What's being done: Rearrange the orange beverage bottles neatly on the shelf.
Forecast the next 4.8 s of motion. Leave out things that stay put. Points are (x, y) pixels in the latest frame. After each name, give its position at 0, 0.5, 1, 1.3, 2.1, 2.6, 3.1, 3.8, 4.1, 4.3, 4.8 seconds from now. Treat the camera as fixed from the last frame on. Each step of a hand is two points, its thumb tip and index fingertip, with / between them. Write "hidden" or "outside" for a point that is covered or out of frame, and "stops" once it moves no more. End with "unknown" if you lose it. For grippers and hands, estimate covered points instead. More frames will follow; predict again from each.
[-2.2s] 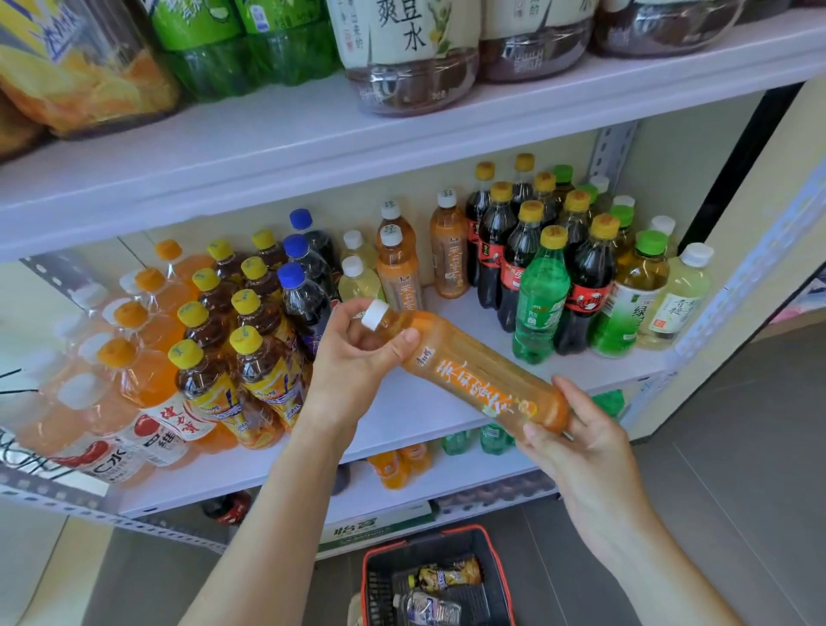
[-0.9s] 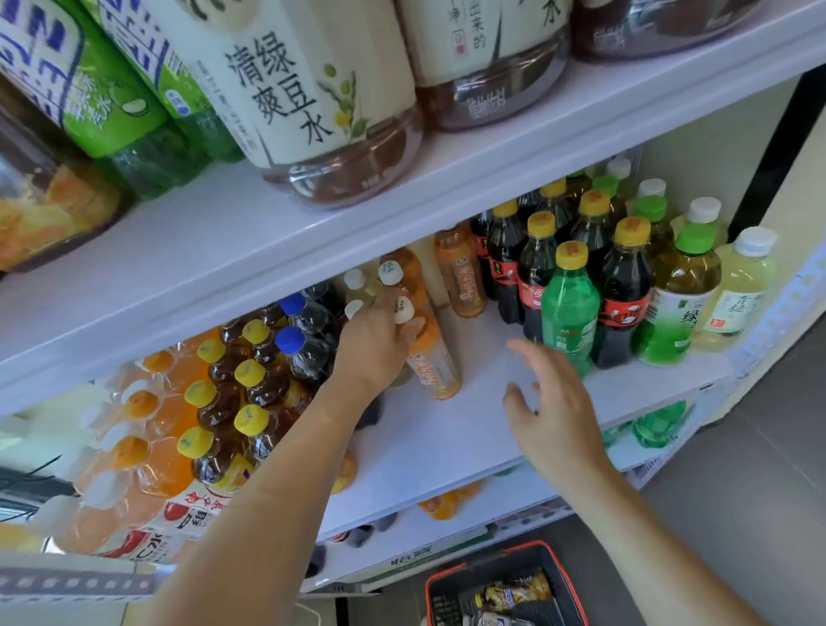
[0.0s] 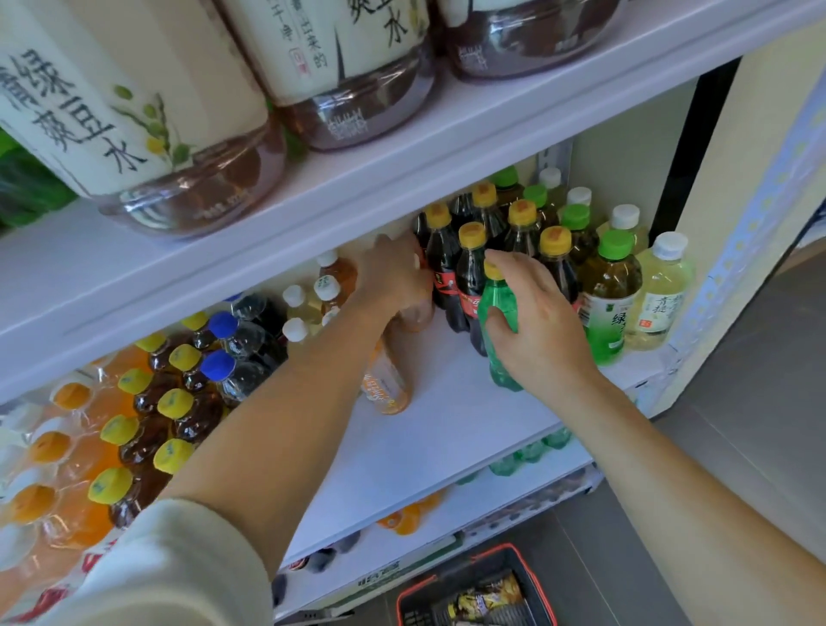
orange tea bottle with white cap: (417, 294) (432, 464) (416, 512) (426, 502) (379, 540) (342, 517) (353, 519) (333, 535) (343, 530) (324, 558) (353, 546)
left hand: (425, 285)/(414, 258) (374, 348)/(367, 365) (307, 388)/(339, 393) (346, 467)/(372, 388) (274, 483)/(319, 360) (307, 402)/(293, 374) (307, 402)/(304, 367) (223, 351)/(279, 340) (248, 352)/(275, 362) (228, 350)/(252, 369) (318, 368)/(335, 383)
right hand: (495, 306)/(489, 249) (455, 550)/(457, 420) (459, 529)/(427, 533) (471, 502)/(450, 473) (496, 541)/(484, 502) outside/(418, 491) (405, 584)/(425, 497) outside/(414, 514) outside/(428, 509) (418, 572)/(393, 526) (386, 610)/(389, 515)

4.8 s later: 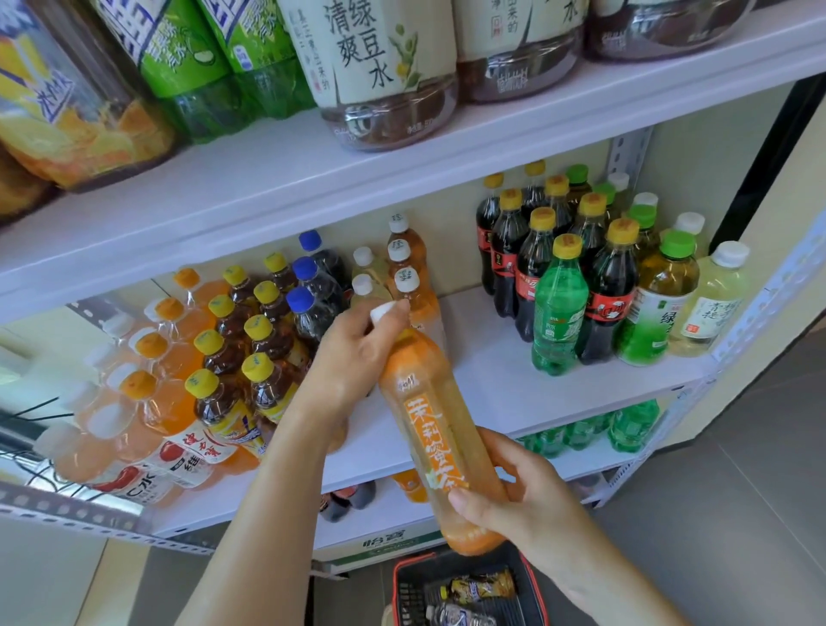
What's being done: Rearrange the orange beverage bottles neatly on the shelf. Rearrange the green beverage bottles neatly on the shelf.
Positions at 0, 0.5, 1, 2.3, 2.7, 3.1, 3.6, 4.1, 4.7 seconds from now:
orange tea bottle with white cap: (436, 430) (444, 361) (428, 349) (421, 335) stops
green Sprite bottle with yellow cap: (560, 307) (560, 307) (560, 307) (542, 344) (461, 415) (417, 429) (468, 405) (558, 387) (533, 366)
left hand: (406, 301)/(413, 320) (436, 322)/(444, 327) (418, 287)/(413, 261) (555, 315)/(534, 306) (351, 279)/(370, 298) (340, 393)/(381, 369) (477, 375)/(465, 333) (545, 302)/(568, 291) (519, 273)/(514, 283)
right hand: (445, 498)/(447, 435) (432, 399)/(453, 360) (417, 389)/(441, 354) (586, 413)/(593, 389) (536, 418)/(471, 447) (439, 498)/(370, 494) (474, 499)/(480, 422) (596, 394)/(524, 403) (597, 410)/(574, 355)

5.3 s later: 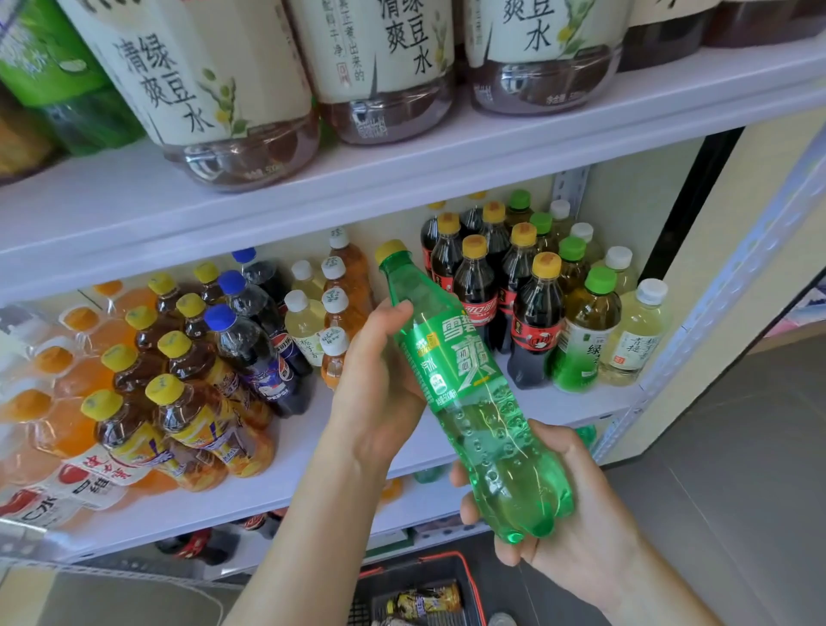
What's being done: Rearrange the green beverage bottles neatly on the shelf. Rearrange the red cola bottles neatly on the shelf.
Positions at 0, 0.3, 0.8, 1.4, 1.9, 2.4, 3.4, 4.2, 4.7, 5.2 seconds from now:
green Sprite bottle with yellow cap: (471, 398) (446, 387) (426, 371) (469, 367) (470, 360) (470, 351) (405, 276) (394, 258) stops
cola bottle with red label and yellow cap: (476, 294) (476, 294) (476, 294) (476, 294) (476, 294) (476, 294) (476, 294) (474, 318) (425, 400) (423, 408)
left hand: (418, 308)/(445, 295) (416, 286)/(424, 290) (398, 301)/(387, 263) (411, 246)/(409, 268) (384, 252)/(382, 266) (405, 255)/(399, 271) (392, 237)/(380, 235) (494, 273)/(471, 261) (343, 271)/(359, 290) (324, 280)/(353, 302)
right hand: (518, 425)/(445, 443) (493, 435)/(482, 380) (531, 396)/(469, 405) (476, 473)/(526, 400) (488, 450)/(538, 367) (505, 416)/(511, 381) (509, 390)/(512, 349) (518, 328)/(525, 281) (505, 397)/(449, 434) (494, 453)/(456, 429)

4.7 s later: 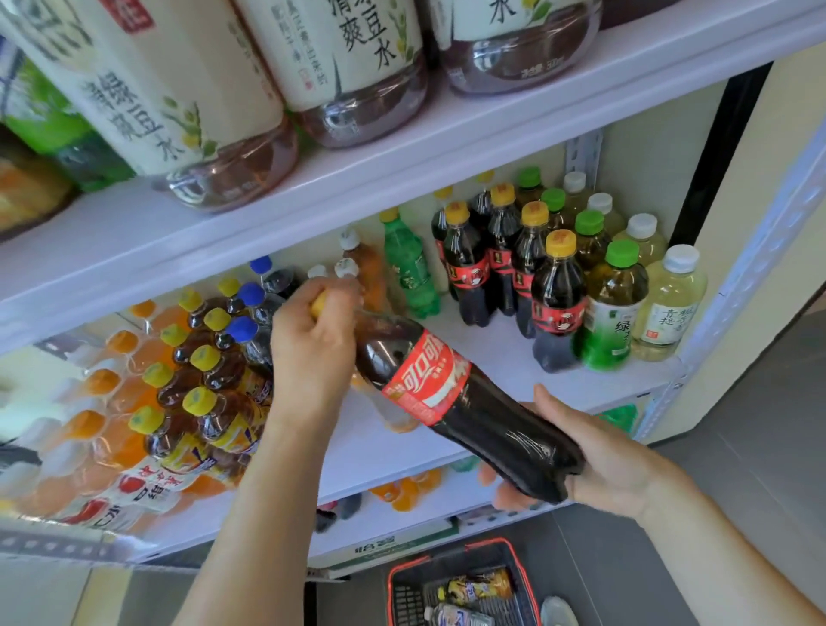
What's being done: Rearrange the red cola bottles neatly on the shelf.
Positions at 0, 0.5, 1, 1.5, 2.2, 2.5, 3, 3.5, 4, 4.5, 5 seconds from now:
cola bottle with red label and yellow cap: (445, 394) (436, 414) (449, 373) (448, 397) (438, 397) (453, 395) (438, 397) (443, 416) (446, 395) (450, 368) (418, 291)
left hand: (347, 275)/(365, 292) (328, 285)/(363, 303) (448, 342)/(410, 327) (426, 336)/(446, 332) (450, 344)/(443, 334) (442, 339)/(454, 331) (421, 312)/(409, 304) (397, 316)/(419, 304) (401, 281)/(398, 288) (421, 286)/(404, 296) (396, 264)/(396, 241)
right hand: (523, 386)/(472, 426) (511, 445)/(474, 423) (457, 479)/(496, 398) (490, 448)/(430, 466) (473, 458)/(496, 424) (503, 420)/(439, 465) (467, 477)/(500, 421) (502, 451)/(455, 457) (474, 462)/(486, 405) (469, 440)/(476, 373) (482, 347)/(485, 295)

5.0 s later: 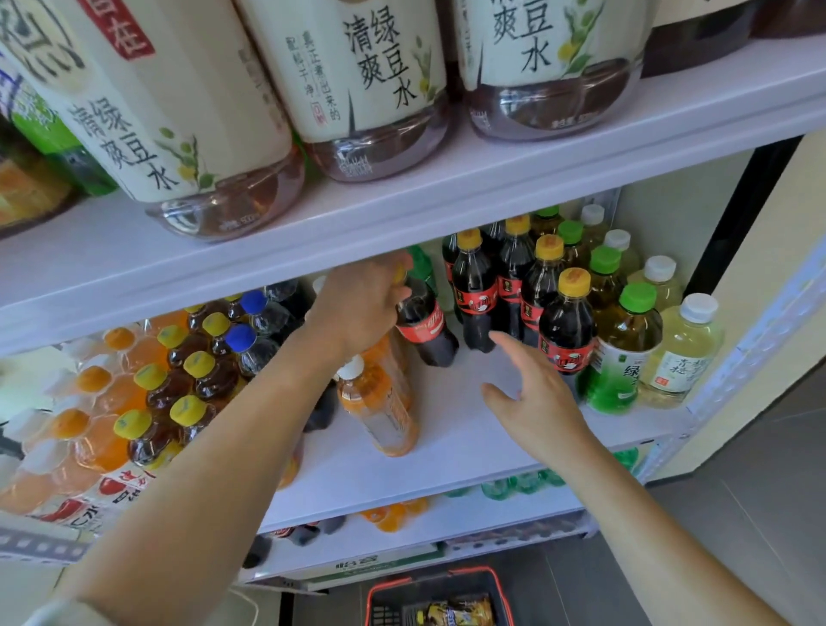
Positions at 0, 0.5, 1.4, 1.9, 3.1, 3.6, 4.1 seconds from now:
cola bottle with red label and yellow cap: (422, 319) (416, 318) (392, 304) stops
cola bottle with red label and yellow cap: (475, 292) (475, 292) (461, 367) (414, 484) (401, 458) (396, 457) (427, 427)
left hand: (402, 287)/(404, 264) (393, 284)/(406, 254) (465, 302)/(438, 300) (304, 317)/(317, 348) (380, 382)/(406, 371) (335, 348)/(420, 354) (386, 355)/(407, 346)
right hand: (483, 381)/(490, 327) (575, 309)/(589, 258) (564, 318)/(575, 268) (487, 479)/(434, 523) (404, 554)/(437, 452) (447, 520)/(388, 523) (418, 534)/(471, 453)

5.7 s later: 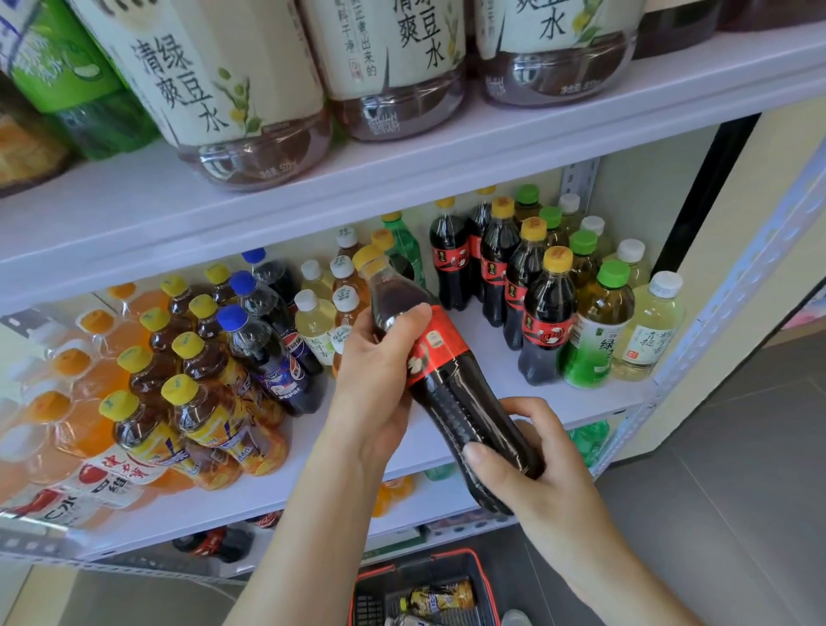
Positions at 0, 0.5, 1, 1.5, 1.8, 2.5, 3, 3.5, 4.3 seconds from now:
cola bottle with red label and yellow cap: (441, 381) (490, 379) (520, 370) (482, 352) (468, 355) (416, 326) (418, 327) (418, 327) hidden
cola bottle with red label and yellow cap: (450, 254) (450, 254) (450, 254) (450, 254) (450, 254) (450, 254) (450, 254) (469, 260) (459, 399)
left hand: (431, 311)/(420, 305) (419, 294)/(445, 320) (466, 308)/(493, 333) (515, 328)/(476, 280) (504, 293)/(479, 268) (426, 289)/(401, 280) (413, 279)/(387, 252) (456, 231)/(452, 200) (416, 267)/(420, 263)

